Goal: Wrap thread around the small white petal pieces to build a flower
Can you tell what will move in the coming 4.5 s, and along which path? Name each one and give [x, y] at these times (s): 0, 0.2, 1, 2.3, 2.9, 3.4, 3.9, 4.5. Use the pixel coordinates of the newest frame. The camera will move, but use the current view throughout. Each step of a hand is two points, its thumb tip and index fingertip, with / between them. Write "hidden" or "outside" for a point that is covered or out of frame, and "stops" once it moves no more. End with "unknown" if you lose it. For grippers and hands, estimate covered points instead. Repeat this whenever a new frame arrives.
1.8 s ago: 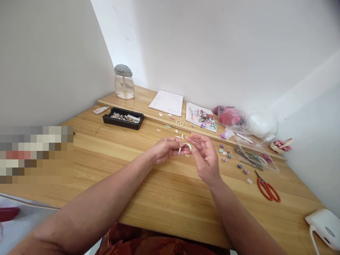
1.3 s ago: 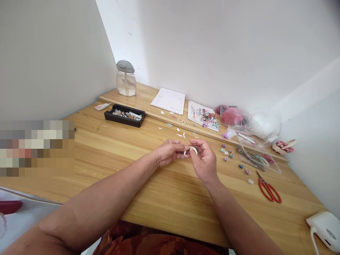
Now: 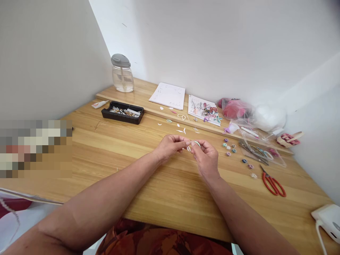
thread-wrapped white and pale green petal piece: [194, 143] [195, 142] [196, 142] [193, 141] [187, 139] [196, 150] [192, 139] [187, 141]
left hand: [192, 143]/[190, 144] [192, 141]/[190, 144] [193, 142]/[190, 144] [190, 139]/[188, 142] [185, 138]/[182, 139] [192, 150]/[189, 149] [188, 137]/[184, 139] [186, 140]/[182, 140]
right hand: [193, 142]/[192, 143] [194, 141]/[194, 142] [194, 141]/[194, 143] [191, 142]/[190, 146] [188, 146]/[188, 149] [195, 141]/[194, 144] [187, 145]/[188, 150] [189, 148]/[188, 151]

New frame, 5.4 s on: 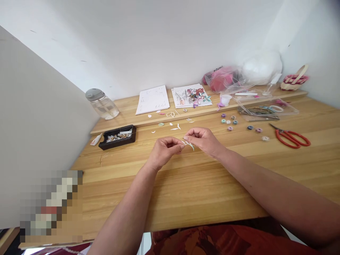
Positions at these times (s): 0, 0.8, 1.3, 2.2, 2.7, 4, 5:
thread-wrapped white and pale green petal piece: [189, 144] [178, 135] [177, 136] [180, 134] [179, 139] [189, 146] [190, 147]
left hand: [186, 146]/[184, 147] [174, 134]/[172, 137] [173, 135]/[171, 137] [175, 135]/[174, 138] [176, 138]/[174, 140] [185, 146]/[182, 147] [186, 147]/[183, 147]
right hand: [185, 138]/[186, 140] [178, 145]/[182, 148] [178, 146]/[181, 150] [180, 143]/[185, 146] [180, 144]/[184, 147] [186, 137]/[186, 138] [187, 137]/[186, 138]

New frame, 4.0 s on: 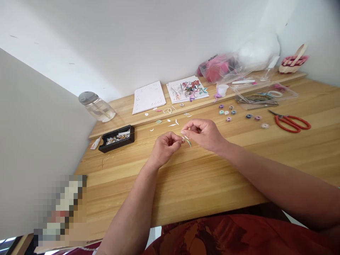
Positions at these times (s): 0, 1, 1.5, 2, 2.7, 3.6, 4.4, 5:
thread-wrapped white and pale green petal piece: [188, 141] [188, 142] [179, 131] [176, 130] [177, 131] [184, 139] [177, 131] [189, 144]
left hand: [184, 141]/[180, 142] [184, 142]/[181, 142] [174, 132]/[172, 135] [171, 131]/[168, 134] [174, 132]/[170, 136] [184, 143]/[180, 144] [173, 132]/[169, 134] [186, 144]/[183, 145]
right hand: [183, 132]/[184, 134] [184, 132]/[184, 133] [179, 138]/[184, 141] [179, 139]/[183, 141] [186, 135]/[182, 137] [183, 138]/[179, 141] [177, 140]/[183, 144] [182, 134]/[183, 135]

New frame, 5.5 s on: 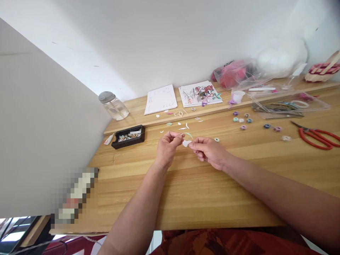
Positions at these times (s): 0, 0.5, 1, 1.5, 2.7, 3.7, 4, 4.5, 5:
thread-wrapped white and pale green petal piece: [189, 135] [199, 149] [190, 134] [199, 149] [198, 144] [199, 146] [189, 135] [198, 147] [190, 135]
left hand: [184, 135]/[180, 137] [196, 149]/[192, 149] [184, 135]/[181, 137] [195, 148]/[193, 149] [194, 144]/[191, 144] [195, 146]/[192, 146] [184, 135]/[181, 138] [195, 146]/[190, 147] [184, 136]/[181, 138]
right hand: [188, 145]/[194, 148] [194, 140]/[194, 142] [188, 144]/[193, 147] [195, 140]/[196, 142] [193, 139]/[195, 141] [193, 139]/[195, 141] [190, 142]/[195, 146] [195, 137]/[195, 138] [190, 142]/[196, 146]

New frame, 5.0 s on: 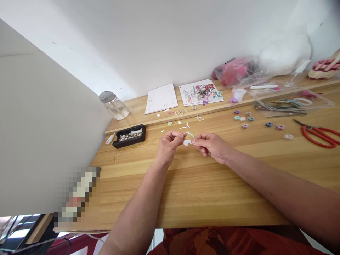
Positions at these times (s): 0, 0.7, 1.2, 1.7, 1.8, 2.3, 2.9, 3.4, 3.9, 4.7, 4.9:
thread-wrapped white and pale green petal piece: [190, 134] [200, 147] [188, 134] [196, 144] [198, 147] [191, 135] [189, 138] [199, 144] [188, 134] [195, 145] [200, 146]
left hand: [185, 135]/[182, 138] [196, 146]/[192, 147] [184, 134]/[180, 137] [192, 143]/[188, 144] [195, 146]/[191, 147] [186, 136]/[184, 139] [187, 137]/[183, 140] [194, 145]/[191, 146] [184, 134]/[181, 137] [192, 144]/[189, 144] [195, 145]/[194, 146]
right hand: [190, 141]/[196, 145] [195, 136]/[195, 138] [190, 142]/[196, 147] [196, 136]/[196, 138] [196, 136]/[196, 137] [191, 141]/[196, 145] [195, 138]/[196, 140] [194, 135]/[195, 137] [190, 141]/[194, 146] [193, 140]/[193, 141] [194, 137]/[194, 138]

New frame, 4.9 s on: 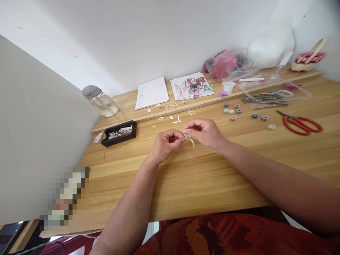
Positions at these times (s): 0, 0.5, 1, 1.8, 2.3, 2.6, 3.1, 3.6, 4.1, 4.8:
thread-wrapped white and pale green petal piece: [190, 140] [179, 128] [190, 142] [180, 136] [186, 134] [180, 128] [179, 130] [179, 131] [187, 141] [183, 131]
left hand: [186, 139]/[184, 139] [175, 129]/[172, 131] [186, 140]/[183, 142] [181, 136]/[177, 138] [181, 133]/[179, 135] [176, 129]/[173, 131] [175, 130]/[173, 133] [175, 131]/[173, 133] [183, 139]/[182, 141] [179, 131]/[177, 133]
right hand: [184, 131]/[184, 132] [179, 139]/[184, 142] [184, 134]/[184, 134] [181, 138]/[184, 139] [183, 135]/[186, 137] [179, 140]/[184, 143] [176, 141]/[181, 145] [176, 142]/[180, 146] [182, 134]/[187, 137] [182, 138]/[188, 138]

